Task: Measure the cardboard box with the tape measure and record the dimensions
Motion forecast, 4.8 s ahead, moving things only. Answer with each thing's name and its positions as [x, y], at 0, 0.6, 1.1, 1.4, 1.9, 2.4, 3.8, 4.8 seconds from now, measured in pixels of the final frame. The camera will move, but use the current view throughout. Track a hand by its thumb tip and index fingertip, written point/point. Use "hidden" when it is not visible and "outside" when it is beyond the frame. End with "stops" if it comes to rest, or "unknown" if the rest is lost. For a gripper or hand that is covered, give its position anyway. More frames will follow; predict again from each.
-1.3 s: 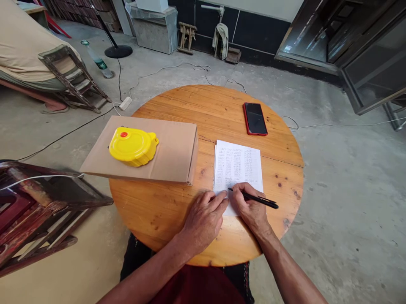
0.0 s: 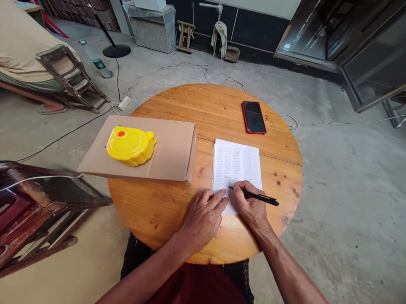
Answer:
black pen: [256, 196] [258, 197] [257, 196] [257, 196] [265, 196] [247, 188] [237, 209] hidden
yellow tape measure: [131, 145] [131, 145] [131, 145] [131, 145] [131, 145] [131, 145] [131, 145] [239, 163]
brown cardboard box: [142, 150] [142, 150] [142, 150] [142, 150] [142, 150] [142, 150] [162, 175] [165, 180]
left hand: [215, 211]/[229, 199] [215, 211]/[229, 200] [215, 211]/[229, 200] [215, 211]/[229, 200] [215, 210]/[228, 202] [215, 210]/[228, 203] [98, 222]/[105, 195] [75, 213]/[90, 183]
right hand: [236, 187]/[234, 192] [238, 186]/[235, 191] [237, 186]/[234, 191] [237, 187]/[234, 192] [243, 184]/[240, 188] [250, 183]/[240, 172] [192, 208]/[201, 179] [244, 201]/[231, 174]

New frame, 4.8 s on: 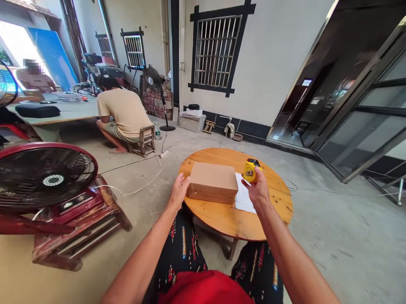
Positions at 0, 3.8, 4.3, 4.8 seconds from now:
left hand: [190, 178]/[186, 174] [223, 189]/[226, 188] [228, 185]/[226, 181] [227, 183]/[226, 181]

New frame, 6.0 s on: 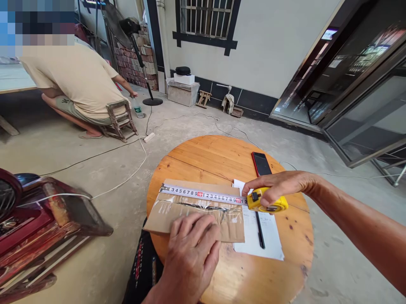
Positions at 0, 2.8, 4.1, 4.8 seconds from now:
yellow tape measure: [266, 200] [268, 277] [229, 292] [218, 303]
brown cardboard box: [197, 213] [187, 203] hidden [198, 198]
left hand: [215, 235]/[222, 230] [163, 227]/[156, 212] unknown
right hand: [266, 206]/[246, 204] [272, 254]/[255, 227] [232, 259]/[218, 262] [222, 272]/[210, 269]

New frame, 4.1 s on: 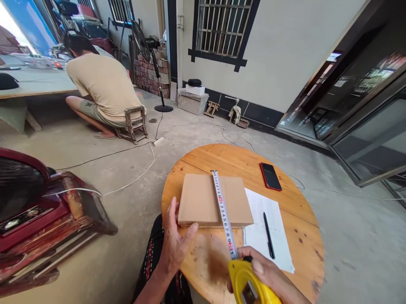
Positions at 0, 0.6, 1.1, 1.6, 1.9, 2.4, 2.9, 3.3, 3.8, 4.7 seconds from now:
black pen: [268, 235] [268, 235] [268, 235] [268, 235] [268, 235] [268, 235] [268, 235] [292, 244] outside [311, 243]
yellow tape measure: [252, 285] [241, 295] [242, 297] outside [246, 247] [217, 183] stops
brown cardboard box: hidden [216, 201] [215, 202] [215, 202] [215, 202] [215, 202] [204, 188] stops
right hand: [252, 258]/[234, 263] [243, 269]/[226, 270] [244, 299]/[227, 279] outside/[243, 263] [242, 265]/[232, 223] [237, 206]/[238, 186] [239, 226]/[238, 210] [282, 241]/[268, 234] [340, 251]/[326, 245] [275, 238]/[271, 240]

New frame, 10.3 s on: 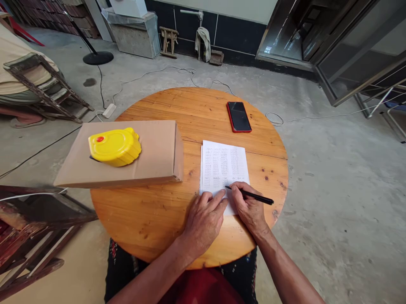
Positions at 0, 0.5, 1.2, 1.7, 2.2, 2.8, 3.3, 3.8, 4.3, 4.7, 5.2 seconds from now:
black pen: [251, 194] [252, 195] [254, 194] [252, 195] [258, 195] [256, 194] [258, 195] [266, 194] [233, 181] [229, 173] [229, 173]
left hand: [218, 209]/[228, 201] [219, 209]/[229, 200] [218, 209]/[229, 201] [219, 210]/[229, 200] [219, 211]/[229, 201] [217, 210]/[229, 201] [218, 211]/[229, 201] [218, 210]/[228, 204] [217, 211]/[227, 211] [217, 213]/[228, 215] [107, 229]/[107, 218]
right hand: [234, 187]/[230, 189] [235, 188]/[231, 191] [237, 187]/[233, 189] [236, 187]/[232, 189] [239, 186]/[235, 189] [238, 187]/[234, 189] [240, 186]/[236, 189] [248, 184]/[246, 177] [241, 178]/[226, 168] [251, 184]/[240, 174] [193, 169]/[191, 153]

